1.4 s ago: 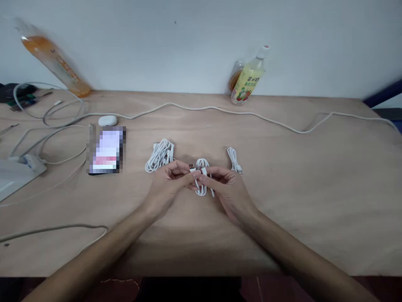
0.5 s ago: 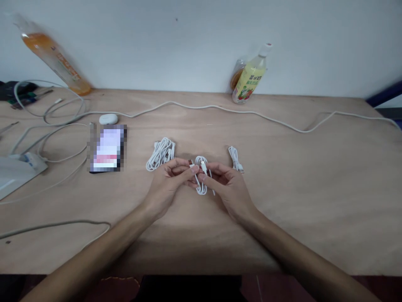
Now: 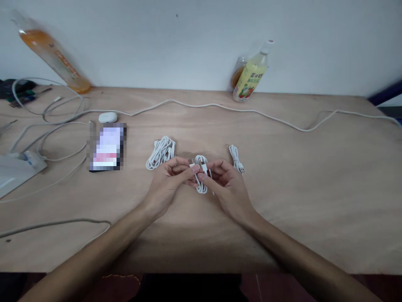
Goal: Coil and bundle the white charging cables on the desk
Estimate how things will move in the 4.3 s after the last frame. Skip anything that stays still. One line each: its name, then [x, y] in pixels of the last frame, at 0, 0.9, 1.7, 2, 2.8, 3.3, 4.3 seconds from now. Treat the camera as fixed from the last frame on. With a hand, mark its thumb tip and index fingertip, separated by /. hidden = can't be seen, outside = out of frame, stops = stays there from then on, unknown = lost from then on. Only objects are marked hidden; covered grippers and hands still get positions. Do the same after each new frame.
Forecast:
left hand: [205, 167]/[193, 168] [206, 167]/[193, 168] [205, 166]/[194, 168] [208, 169]/[196, 171] [208, 172]/[198, 172] [206, 172]/[198, 172] [203, 166]/[206, 165]
right hand: [198, 174]/[205, 171] [202, 168]/[206, 177] [208, 165]/[204, 178] [208, 167]/[200, 180] [208, 168]/[201, 179] [209, 168]/[201, 180] [205, 170]/[207, 176]

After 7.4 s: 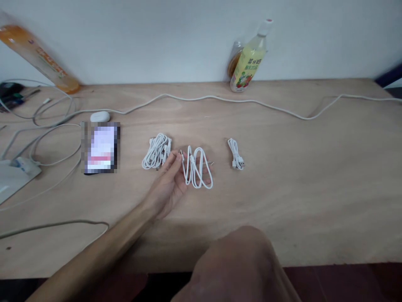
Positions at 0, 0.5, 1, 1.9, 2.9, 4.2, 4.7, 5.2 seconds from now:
white USB charging cable: [197, 168] [197, 168] [196, 167] [196, 169] [198, 169] [198, 167] [201, 160] [200, 155]
left hand: [186, 153]/[185, 153] [182, 154]/[186, 156] [184, 153]/[185, 156] [186, 152]/[180, 156] [203, 171]/[185, 164] [195, 159]/[203, 158] [182, 153]/[200, 151] [173, 145]/[192, 147]

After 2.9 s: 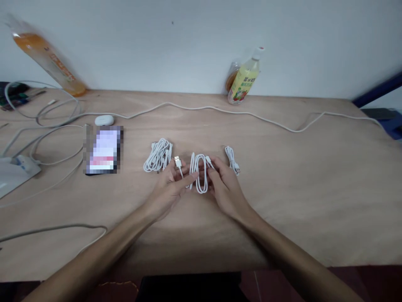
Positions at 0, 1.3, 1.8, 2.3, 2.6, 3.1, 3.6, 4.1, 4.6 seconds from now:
white USB charging cable: [198, 173] [198, 171] [200, 164] [199, 160] [198, 162] [194, 168] [192, 171] [198, 167] [197, 167]
left hand: [203, 174]/[186, 168] [195, 163]/[203, 162] [183, 157]/[200, 156] [175, 150]/[193, 152] [176, 150]/[185, 159] [178, 148]/[174, 169] [180, 152]/[180, 170] [180, 154]/[181, 170] [189, 157]/[192, 171]
right hand: [202, 168]/[196, 162] [208, 169]/[204, 167] [203, 162]/[209, 163] [214, 156]/[220, 154] [215, 159]/[216, 156] [203, 168]/[209, 159] [212, 155]/[206, 165] [220, 151]/[218, 162] [212, 156]/[203, 162]

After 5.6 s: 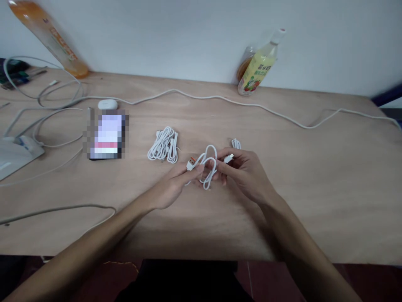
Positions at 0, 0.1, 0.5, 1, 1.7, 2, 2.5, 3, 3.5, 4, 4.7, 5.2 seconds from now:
white USB charging cable: [207, 166] [206, 166] [205, 167] [198, 169] [211, 166] [213, 166] [205, 165] [203, 159] [203, 155] [206, 155] [209, 159] [207, 159]
left hand: [211, 165]/[209, 185] [211, 164]/[211, 184] [211, 165]/[209, 179] [197, 150]/[205, 172] unknown
right hand: [206, 161]/[209, 165] [206, 162]/[208, 166] [205, 166]/[204, 165] [211, 152]/[201, 159] [223, 143]/[216, 157] [237, 135]/[226, 155] [228, 148]/[237, 155] [225, 145]/[219, 143] [220, 145]/[215, 145] [222, 147]/[217, 150] [222, 146]/[218, 153] [219, 145]/[215, 152]

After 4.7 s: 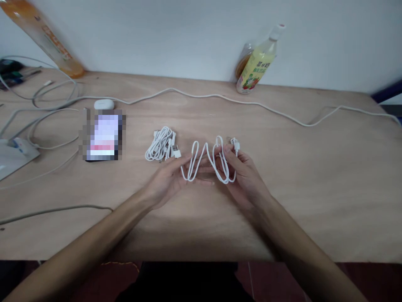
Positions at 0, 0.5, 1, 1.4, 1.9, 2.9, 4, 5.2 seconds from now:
white USB charging cable: [207, 159] [205, 159] [203, 158] [204, 159] [203, 156] [194, 161] [189, 155] [199, 157]
left hand: [195, 153]/[215, 152] [197, 155]/[209, 149] [188, 148]/[203, 142] [187, 146]/[204, 146] [181, 142]/[195, 145] [174, 142]/[188, 142] [163, 136]/[175, 138] [183, 144]/[196, 144]
right hand: [221, 146]/[216, 153] [218, 145]/[213, 152] [215, 147]/[213, 146] [213, 150]/[214, 146] [216, 147]/[219, 142] [218, 150]/[216, 143] [218, 148]/[221, 134] [209, 155]/[209, 146]

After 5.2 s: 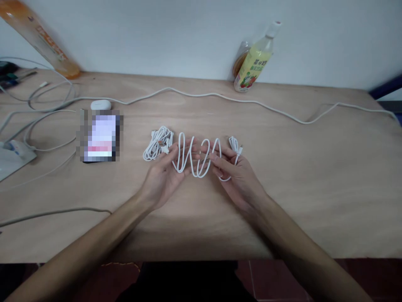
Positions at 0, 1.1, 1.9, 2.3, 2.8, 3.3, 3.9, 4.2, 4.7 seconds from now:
white USB charging cable: [197, 157] [201, 156] [200, 154] [198, 158] [197, 159] [206, 159] stops
left hand: [181, 144]/[193, 143] [177, 142]/[192, 134] [173, 141]/[182, 127] [172, 139]/[191, 129] [171, 138]/[189, 130] [183, 144]/[198, 138] stops
right hand: [206, 154]/[206, 146] [221, 143]/[218, 143] [228, 137]/[225, 141] [226, 136]/[224, 143] [224, 137]/[227, 147] [227, 137]/[225, 148] [224, 139]/[223, 148] [224, 140]/[221, 148] [224, 140]/[219, 146]

